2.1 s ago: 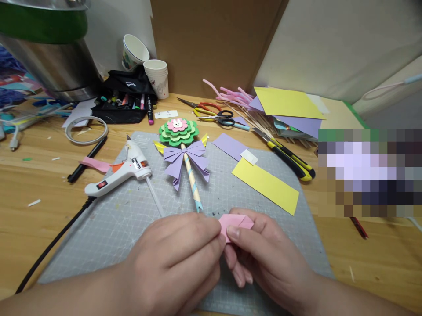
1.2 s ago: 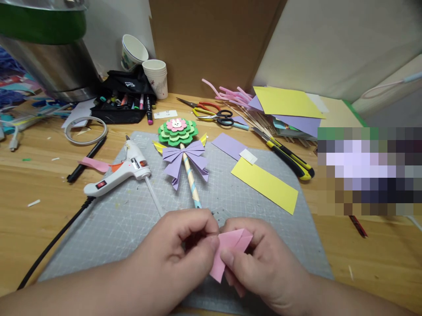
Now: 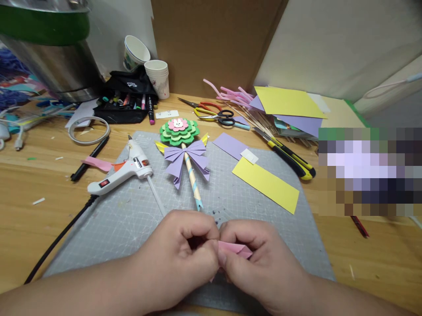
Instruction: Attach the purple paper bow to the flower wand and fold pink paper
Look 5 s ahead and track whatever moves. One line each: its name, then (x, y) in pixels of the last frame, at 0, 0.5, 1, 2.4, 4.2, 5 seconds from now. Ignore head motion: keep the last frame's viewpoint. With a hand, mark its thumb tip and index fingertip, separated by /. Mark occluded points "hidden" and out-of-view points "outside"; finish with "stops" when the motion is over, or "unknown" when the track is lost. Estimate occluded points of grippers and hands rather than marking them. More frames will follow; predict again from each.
folded pink paper: (232, 250) (230, 252) (228, 251) (231, 250) (225, 230) (227, 236)
left hand: (217, 250)/(209, 268) (219, 250)/(208, 261) (221, 246)/(210, 256) (218, 251)/(207, 261) (215, 223)/(208, 240) (228, 234)/(212, 259)
right hand: (213, 257)/(231, 275) (211, 259)/(225, 270) (210, 257)/(227, 265) (223, 248)/(226, 274) unknown

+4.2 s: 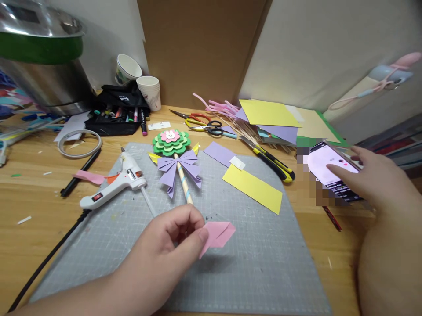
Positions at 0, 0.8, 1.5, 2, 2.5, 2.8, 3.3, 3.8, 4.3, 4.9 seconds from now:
folded pink paper: (217, 234) (218, 239) (219, 223) (215, 231) (217, 235) (217, 235) (216, 224) (212, 228) (206, 226) (208, 228)
left hand: (208, 228)/(202, 244) (219, 238)/(206, 262) (215, 227)/(212, 241) (221, 247)/(222, 239) (202, 246)/(216, 252) (202, 241)/(220, 247) (215, 232)/(218, 246) (218, 230)/(202, 236) (213, 229)/(202, 209) (215, 233)/(207, 218)

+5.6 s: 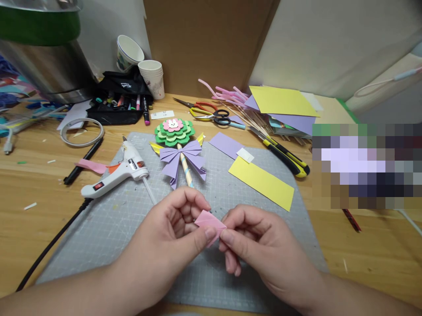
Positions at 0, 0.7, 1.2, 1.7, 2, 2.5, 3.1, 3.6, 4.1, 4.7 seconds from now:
folded pink paper: (210, 224) (220, 224) (219, 226) (219, 236) (215, 237) (218, 233) (217, 237) (218, 246) (220, 245) (224, 241)
left hand: (220, 226)/(208, 214) (227, 233)/(220, 232) (230, 235)/(215, 241) (225, 238)/(218, 254) (221, 240)/(213, 258) (229, 246)/(220, 244) (222, 251)/(210, 260) (220, 261)/(205, 268) (225, 262)/(203, 268) (218, 255)/(193, 257)
right hand: (213, 232)/(223, 242) (223, 226)/(228, 247) (220, 229)/(227, 255) (212, 238)/(227, 262) (215, 240)/(228, 256) (218, 247)/(224, 261) (220, 249)/(238, 269) (225, 262)/(250, 276) (224, 259)/(249, 272) (230, 257)/(259, 270)

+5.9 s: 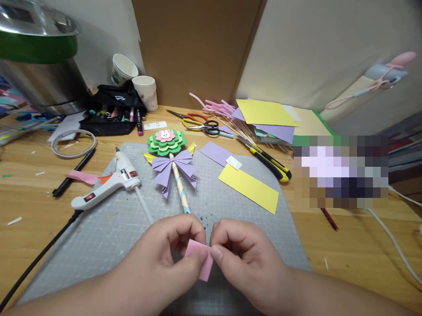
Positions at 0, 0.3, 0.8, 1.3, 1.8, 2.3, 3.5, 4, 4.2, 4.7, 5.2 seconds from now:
folded pink paper: (201, 258) (201, 278) (218, 261) (204, 229) (206, 225) (207, 229) (211, 246) (205, 228) (208, 229) (209, 224) (211, 223)
left hand: (209, 254)/(197, 262) (207, 263)/(197, 274) (199, 241)/(200, 245) (210, 237)/(194, 250) (208, 226)/(200, 239) (202, 226)/(209, 231) (203, 235)/(208, 224) (209, 232)/(200, 243) (213, 237)/(206, 253) (210, 233)/(197, 248) (208, 231)/(199, 244)
right hand: (211, 251)/(223, 267) (209, 268)/(222, 281) (219, 245)/(231, 254) (205, 246)/(200, 248) (203, 238)/(208, 251) (217, 222)/(210, 247) (211, 232)/(216, 253) (204, 241)/(205, 253) (207, 241)/(213, 260) (206, 234)/(217, 252) (205, 229)/(210, 245)

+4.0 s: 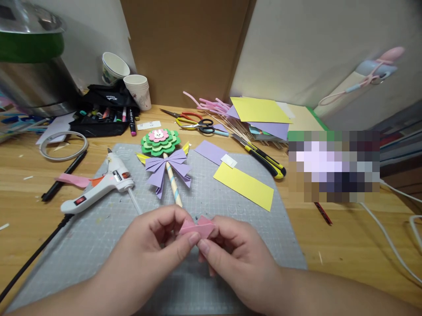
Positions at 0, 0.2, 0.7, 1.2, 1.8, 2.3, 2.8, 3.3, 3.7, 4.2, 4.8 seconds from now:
folded pink paper: (198, 228) (201, 230) (202, 224) (204, 224) (206, 228) (192, 239) (194, 232) (194, 237) (195, 234) (193, 237) (201, 224)
left hand: (202, 232)/(193, 244) (206, 237)/(199, 254) (202, 233)/(190, 249) (201, 231)/(192, 245) (202, 228)/(193, 240) (207, 236)/(197, 241) (204, 237)/(192, 249) (202, 240)/(192, 252) (200, 234)/(190, 248) (205, 238)/(194, 255) (190, 222)/(188, 220)
right hand: (197, 241)/(198, 254) (200, 242)/(206, 261) (199, 234)/(210, 252) (198, 230)/(204, 245) (194, 232)/(203, 246) (194, 252)/(212, 265) (203, 240)/(214, 256) (207, 244)/(215, 261) (202, 240)/(211, 253) (198, 246)/(207, 261) (209, 217)/(215, 238)

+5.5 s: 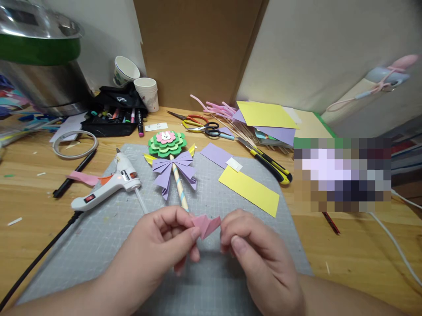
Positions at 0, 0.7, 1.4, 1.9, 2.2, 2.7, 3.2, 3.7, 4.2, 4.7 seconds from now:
folded pink paper: (206, 226) (203, 238) (201, 231) (202, 243) (205, 232) (206, 217) (208, 218) (209, 224) (209, 224) (203, 224)
left hand: (210, 229)/(198, 236) (213, 244)/(200, 255) (210, 234)/(202, 246) (191, 242)/(200, 254) (188, 223)/(204, 220) (203, 215)/(195, 213) (199, 221)/(200, 216) (197, 226)/(201, 233) (197, 227)/(203, 233) (201, 229)/(202, 223)
right hand: (231, 238)/(226, 257) (209, 244)/(218, 260) (204, 249)/(219, 271) (213, 235)/(212, 258) (213, 234)/(216, 243) (209, 222)/(218, 236) (206, 224)/(208, 241) (203, 231)/(200, 239) (202, 234)/(201, 243) (201, 235)/(205, 250)

